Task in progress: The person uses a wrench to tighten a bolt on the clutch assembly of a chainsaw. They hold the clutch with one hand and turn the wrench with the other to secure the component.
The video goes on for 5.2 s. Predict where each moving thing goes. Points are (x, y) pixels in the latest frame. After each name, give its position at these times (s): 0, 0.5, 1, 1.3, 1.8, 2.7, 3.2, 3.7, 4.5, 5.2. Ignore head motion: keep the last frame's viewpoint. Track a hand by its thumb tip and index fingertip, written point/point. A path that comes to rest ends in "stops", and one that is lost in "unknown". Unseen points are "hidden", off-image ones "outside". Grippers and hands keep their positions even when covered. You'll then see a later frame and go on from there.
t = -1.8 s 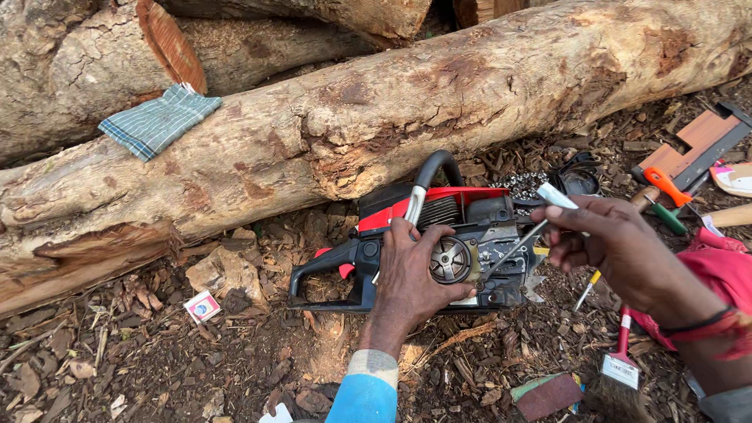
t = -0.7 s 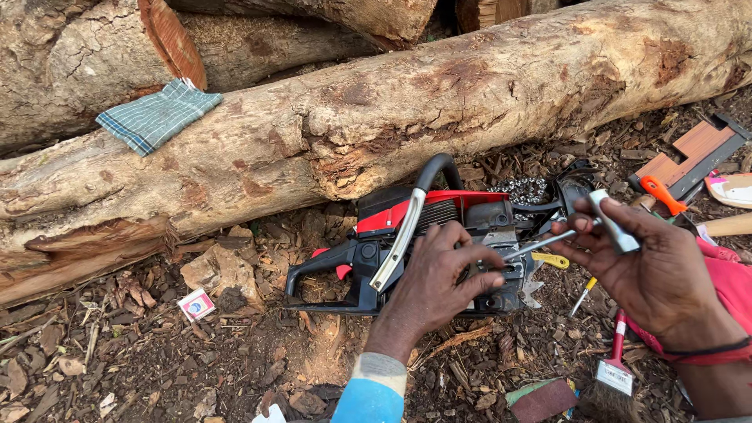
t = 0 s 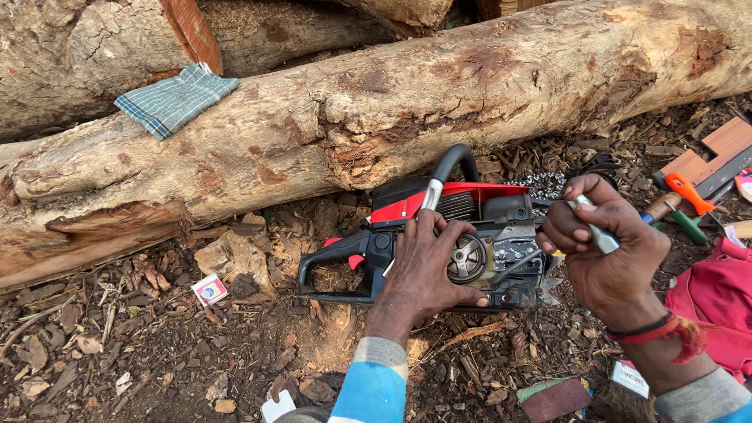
silver T-shaped socket wrench: (582, 220) (586, 220) (578, 229) (580, 233) (576, 237) (582, 239) (586, 240) (574, 245) (560, 254) (589, 244)
right hand: (591, 207)/(576, 199) (591, 215)/(575, 203) (586, 222)/(571, 211) (589, 229)/(574, 216) (587, 237)/(570, 221) (585, 236)/(570, 218) (584, 240)/(569, 222) (574, 247)/(559, 227) (567, 250)/(555, 231) (594, 245)/(582, 223)

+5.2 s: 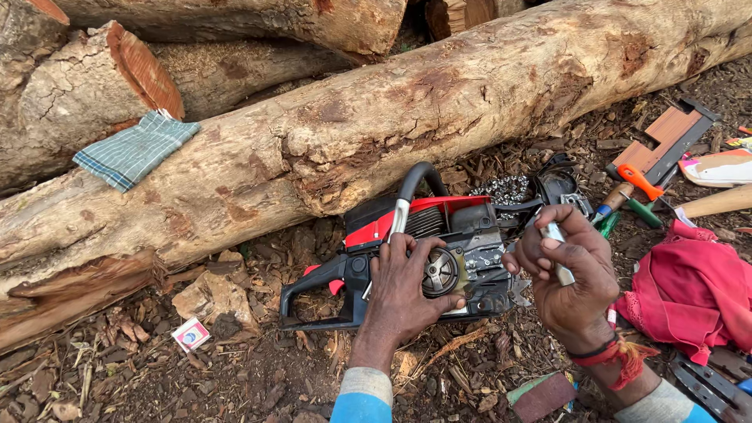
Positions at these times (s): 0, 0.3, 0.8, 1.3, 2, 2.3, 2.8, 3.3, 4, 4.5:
silver T-shaped socket wrench: (552, 243) (540, 248) (541, 248) (564, 271) (571, 282) (562, 282) (532, 301) (529, 322) (517, 317) (552, 278)
right hand: (557, 243)/(544, 224) (543, 248)/(529, 228) (543, 248)/(528, 229) (566, 271)/(556, 248) (574, 289)/(566, 262) (562, 303)/(552, 265) (532, 323)/(518, 288) (525, 334)/(514, 304) (521, 343)/(498, 310) (554, 300)/(548, 259)

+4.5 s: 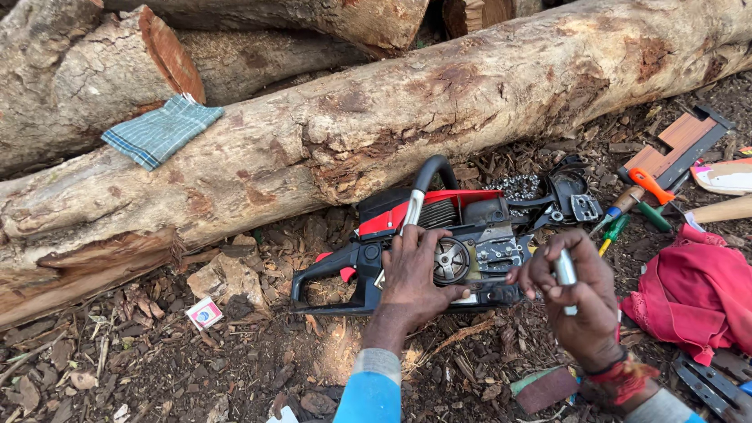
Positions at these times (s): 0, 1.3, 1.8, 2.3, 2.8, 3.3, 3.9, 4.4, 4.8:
silver T-shaped socket wrench: (560, 274) (575, 260) (558, 260) (555, 262) (592, 254) (583, 286) (581, 256) (531, 283) (518, 290)
left hand: (471, 301)/(446, 237) (477, 298)/(450, 238) (464, 299)/(446, 236) (466, 301)/(445, 237) (462, 301)/(442, 237) (462, 299)/(441, 236) (462, 299)/(444, 236) (434, 291)/(443, 232) (435, 284)/(443, 230)
right hand: (562, 295)/(557, 256) (577, 275)/(566, 235) (556, 273)/(549, 240) (554, 277)/(545, 240) (593, 268)/(583, 234) (575, 304)/(572, 270) (584, 270)/(576, 239) (537, 295)/(519, 274) (491, 304)/(488, 290)

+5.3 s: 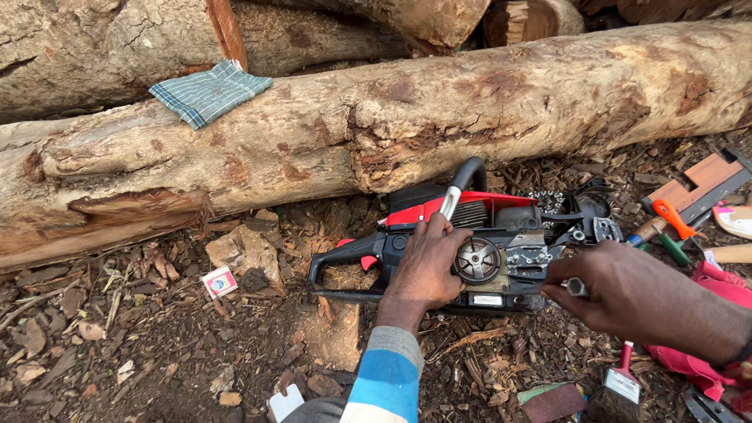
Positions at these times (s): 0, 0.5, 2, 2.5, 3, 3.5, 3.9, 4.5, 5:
silver T-shaped socket wrench: (562, 284) (553, 293) (536, 298) (533, 294) (531, 297) (525, 294) (576, 351) (583, 308) (614, 314)
small dark chainsaw part: hidden hidden hidden hidden hidden hidden hidden (432, 231) (503, 262)
left hand: (450, 285)/(467, 233) (441, 273)/(457, 237) (442, 272)/(457, 237) (443, 271)/(458, 238) (440, 268)/(459, 238) (439, 270)/(457, 237) (449, 250)/(456, 226) (439, 234)/(441, 219) (506, 269)/(512, 252)
right hand: (545, 298)/(548, 293) (531, 306)/(529, 293) (506, 305)/(509, 297) (512, 309)/(513, 304) (505, 305)/(507, 292) (504, 313)/(507, 310) (572, 359)/(570, 359) (605, 302)/(596, 305) (637, 317)/(623, 314)

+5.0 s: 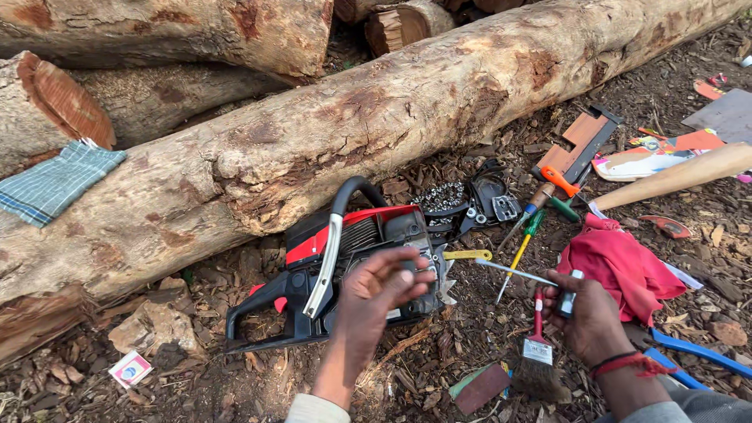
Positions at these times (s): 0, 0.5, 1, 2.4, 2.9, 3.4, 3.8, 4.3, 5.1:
silver T-shaped socket wrench: (538, 278) (544, 287) hidden (515, 300) (510, 287) (678, 240) (639, 258) (610, 281) (589, 294)
small dark chainsaw part: (409, 268) (453, 292) hidden (508, 335) (494, 318) (487, 305) (483, 300) (472, 294) (481, 295)
left hand: (411, 274)/(416, 255) (453, 301)/(458, 273) (449, 305)/(455, 270) (511, 345)/(495, 322) (491, 320)/(493, 299) (479, 305)/(486, 286) (476, 297)/(483, 279) (468, 292)/(474, 274) (472, 292)/(477, 279)
right hand: (556, 276)/(546, 276) (545, 283)/(536, 286) (503, 297)/(491, 287) (528, 310)/(542, 308) (522, 289)/(543, 287) (695, 223)/(670, 233) (603, 232)/(544, 263) (535, 264)/(526, 271) (514, 280)/(503, 284)

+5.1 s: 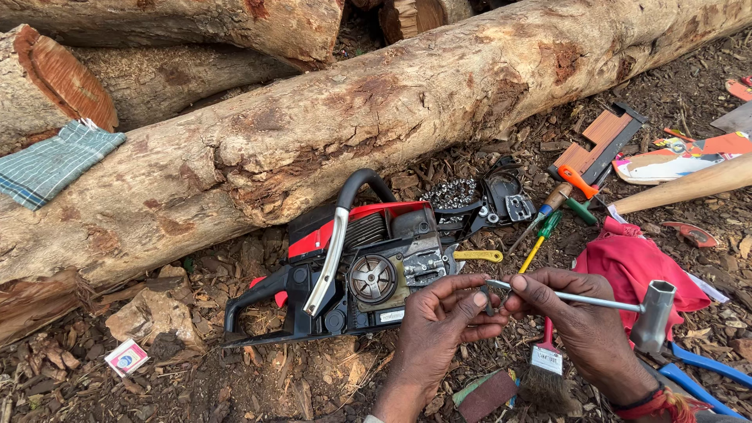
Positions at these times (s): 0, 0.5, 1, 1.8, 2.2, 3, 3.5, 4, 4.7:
silver T-shaped socket wrench: (605, 303) (604, 302) (599, 301) (603, 304) (601, 304) (596, 314) (593, 322) (585, 305) (591, 311)
small dark chainsaw part: (490, 298) (495, 297) (484, 294) (483, 298) (483, 299) (486, 294) (483, 294) (463, 284) (464, 281)
left hand: (481, 295)/(486, 281) (481, 296)/(486, 279) (474, 290)/(479, 274) (479, 296)/(483, 277) (479, 296)/(484, 277) (477, 293)/(477, 276) (477, 294)/(477, 277) (457, 283)/(460, 268) (456, 283)/(462, 265)
right hand: (526, 284)/(513, 287) (522, 284)/(509, 290) (514, 289)/(505, 299) (521, 284)/(509, 289) (520, 286)/(508, 290) (512, 286)/(501, 291) (508, 290)/(498, 288) (503, 299)/(498, 309) (508, 293)/(497, 291)

